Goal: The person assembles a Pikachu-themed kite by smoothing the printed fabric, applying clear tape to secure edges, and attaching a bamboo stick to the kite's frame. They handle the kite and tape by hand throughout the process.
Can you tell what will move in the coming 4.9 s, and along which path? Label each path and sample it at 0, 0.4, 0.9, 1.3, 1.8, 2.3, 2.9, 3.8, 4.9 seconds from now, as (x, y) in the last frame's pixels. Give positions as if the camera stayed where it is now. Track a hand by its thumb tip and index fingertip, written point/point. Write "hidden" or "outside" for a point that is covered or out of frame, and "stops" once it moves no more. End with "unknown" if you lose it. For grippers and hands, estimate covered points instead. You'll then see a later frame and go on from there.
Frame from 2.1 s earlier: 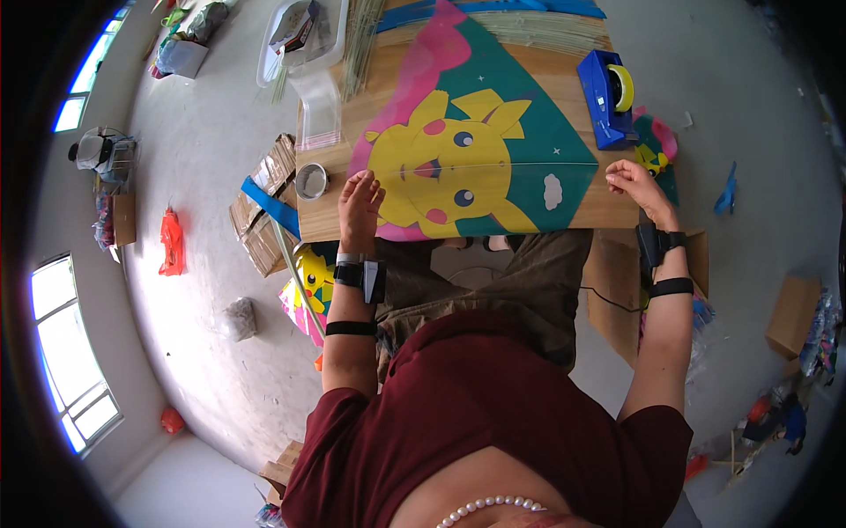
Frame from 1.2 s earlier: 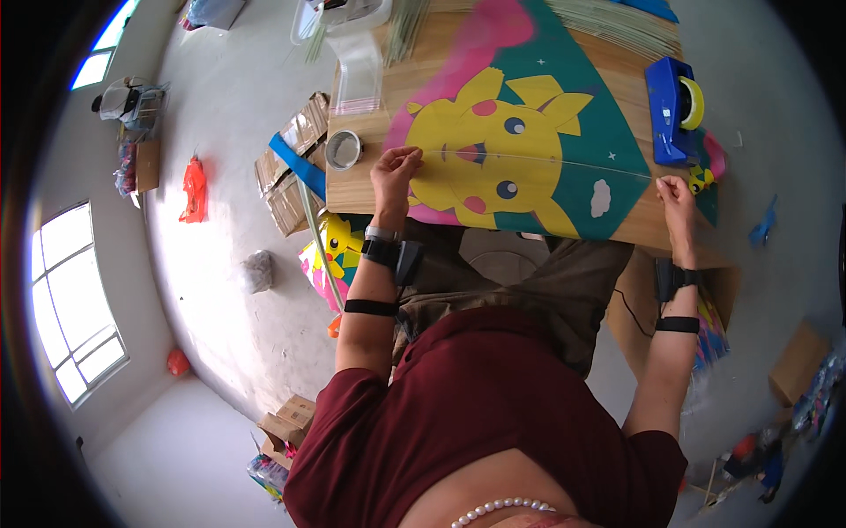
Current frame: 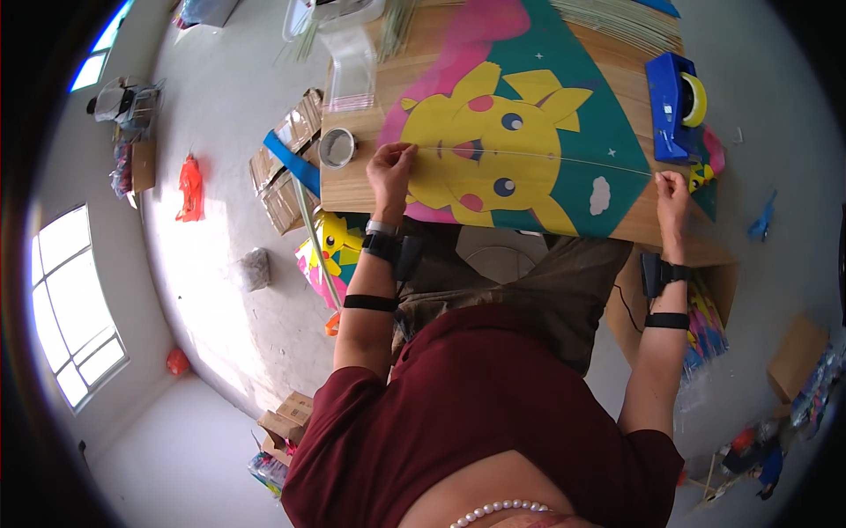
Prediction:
left hand: (413, 147)/(410, 146) (414, 147)/(411, 147) (411, 146)/(408, 147) (411, 146)/(407, 147) (415, 146)/(410, 146) (417, 147)/(413, 145) (417, 146)/(413, 145) (418, 140)/(407, 139) (431, 179)/(442, 150)
right hand: (658, 172)/(660, 175) (658, 172)/(660, 176) (655, 173)/(659, 175) (654, 172)/(659, 176) (656, 173)/(660, 176) (656, 172)/(661, 175) (655, 171)/(660, 172) (653, 165)/(659, 164) (619, 193)/(622, 165)

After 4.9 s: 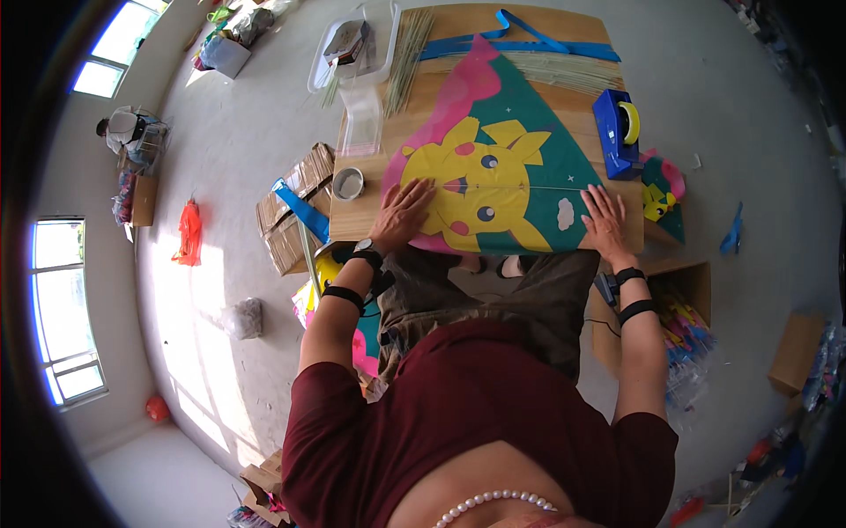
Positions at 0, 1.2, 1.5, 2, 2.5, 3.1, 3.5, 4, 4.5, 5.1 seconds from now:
Pikachu kite sheet: (493, 177) (497, 178) (498, 173) (492, 175) (502, 176) (504, 197) (514, 252) (510, 252) (504, 236) (496, 237)
left hand: (424, 216)/(433, 190) (437, 206)/(422, 180) (431, 207)/(420, 184) (425, 209)/(420, 187) (428, 207)/(425, 187) (540, 188)/(534, 144) (553, 179)/(536, 134) (500, 137)/(498, 120) (502, 133)/(503, 117) (505, 130)/(508, 117)
right hand: (584, 216)/(583, 191) (603, 194)/(600, 198) (600, 193)/(597, 197) (600, 191)/(598, 194) (605, 187)/(601, 186) (575, 172)/(580, 149) (545, 186)/(543, 143) (547, 152)/(554, 117) (519, 110)/(518, 102) (534, 136)/(514, 118)

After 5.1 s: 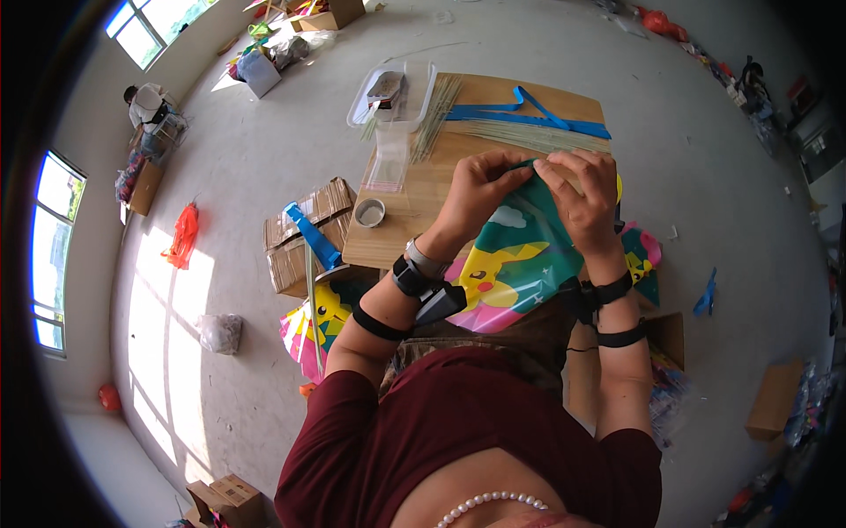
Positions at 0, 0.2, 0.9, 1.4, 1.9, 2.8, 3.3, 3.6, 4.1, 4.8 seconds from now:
Pikachu kite sheet: (513, 253) (513, 259) (519, 251) (526, 250) (528, 248) (534, 250) (529, 253) (529, 250) (519, 256) (513, 257)
piece of clear tape: hidden hidden hidden hidden hidden (614, 224) (601, 226) (610, 232) (539, 169) (530, 172)
left hand: (529, 173)/(531, 165) (526, 174)/(530, 164) (509, 184)/(509, 177) (508, 182)/(509, 178) (509, 181)/(509, 177) (516, 183)/(517, 179) (522, 185)/(523, 180) (521, 181)/(521, 175) stops
right hand: (549, 179)/(539, 162) (545, 187)/(536, 169) (547, 174)/(548, 172) (615, 216)/(617, 220) (614, 217)/(613, 224) (614, 229)/(613, 234) (606, 235)/(607, 240) (607, 230)/(605, 235) (555, 179)/(541, 179) (550, 177)/(536, 176)

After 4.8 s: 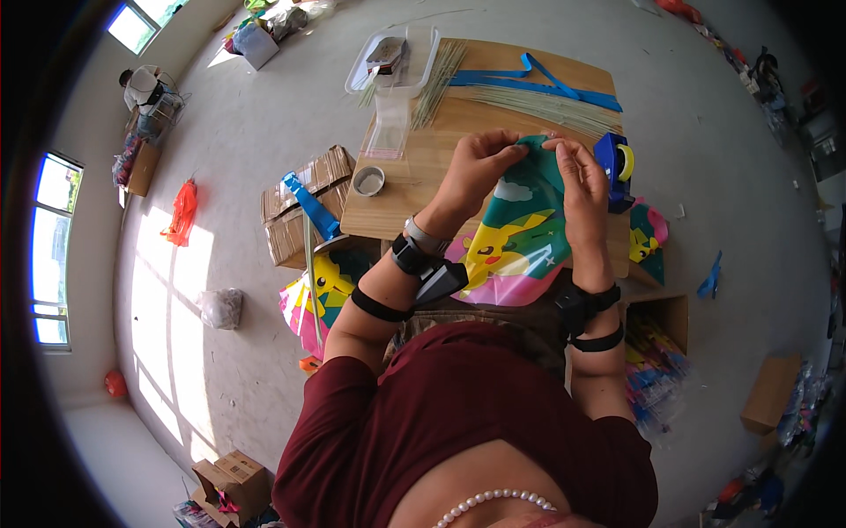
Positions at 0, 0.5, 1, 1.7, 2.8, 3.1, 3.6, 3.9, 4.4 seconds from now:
left hand: (524, 148)/(530, 145) (529, 155)/(531, 145) (534, 155)/(528, 149) (532, 157)/(525, 151) (535, 165)/(530, 163) (538, 164)/(533, 162) (540, 167)/(535, 164) (540, 169)/(535, 166) (542, 175)/(536, 170)
right hand: (562, 148)/(546, 146) (558, 149)/(546, 145) (549, 154)/(544, 148) (543, 143)/(557, 129) (558, 139)/(559, 137) (551, 153)/(552, 138) (550, 139)/(547, 155) (554, 137)/(553, 154) (550, 156)/(552, 167)

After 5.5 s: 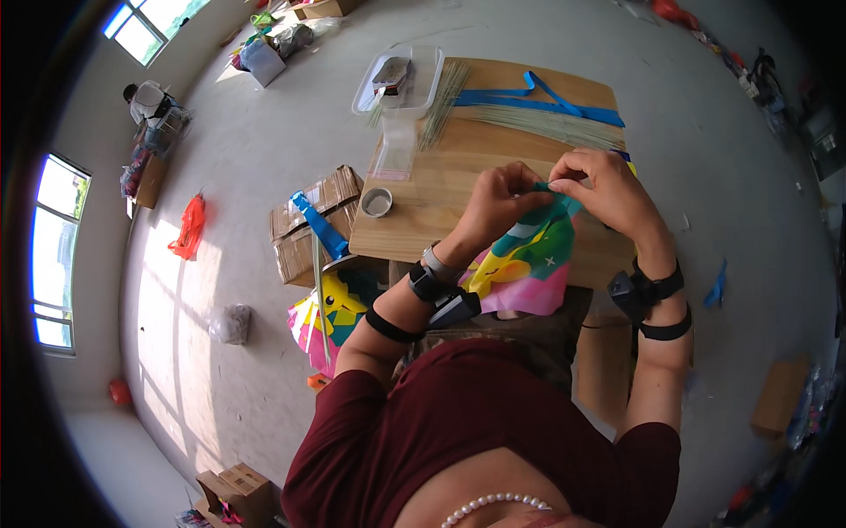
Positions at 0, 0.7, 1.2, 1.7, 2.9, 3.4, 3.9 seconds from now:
Pikachu kite sheet: (529, 253) (522, 253) (530, 200) (520, 157) (532, 132) (578, 76) (587, 90)
left hand: (547, 200)/(540, 192) (545, 191)/(535, 173) (474, 210)/(460, 202) (496, 226)/(493, 220) (466, 117)/(479, 123) (521, 98)/(530, 106) (491, 126)/(498, 128)
right hand: (556, 185)/(559, 179) (560, 175)/(568, 172) (610, 113)/(616, 113) (641, 95)/(641, 96) (638, 127)/(638, 128) (702, 76)/(703, 76) (731, 121)/(733, 117)

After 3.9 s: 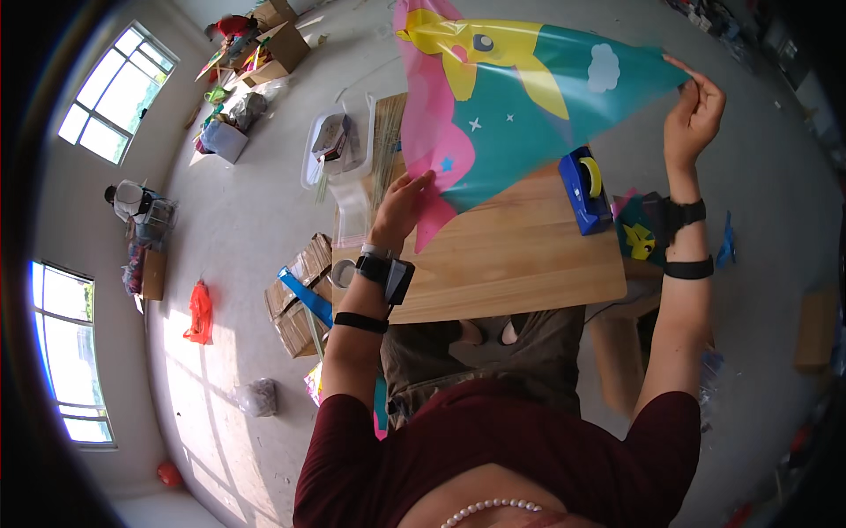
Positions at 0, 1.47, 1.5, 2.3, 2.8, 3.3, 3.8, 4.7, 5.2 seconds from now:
Pikachu kite sheet: (509, 103) (491, 199) (490, 199) (514, 213) stops
thin bamboo stick: hidden (497, 201) (497, 201) (530, 198) stops
thin bamboo stick: hidden hidden hidden hidden hidden hidden hidden (452, 155) (460, 248)
left hand: (426, 172)/(434, 171) (392, 264)/(372, 239) (392, 266)/(371, 241) (448, 309)/(441, 283) (446, 305)/(437, 286) (403, 192)/(403, 186) (394, 176)/(395, 176) (421, 203)/(421, 202) (398, 287)/(399, 286)
right hand: (685, 81)/(687, 75) (540, 241)/(542, 235) (540, 241)/(543, 236) (569, 255)/(572, 254) (523, 256)/(524, 235) (522, 260)/(522, 236) (523, 263)/(524, 238) (521, 259)/(523, 235) (532, 254)/(531, 232)

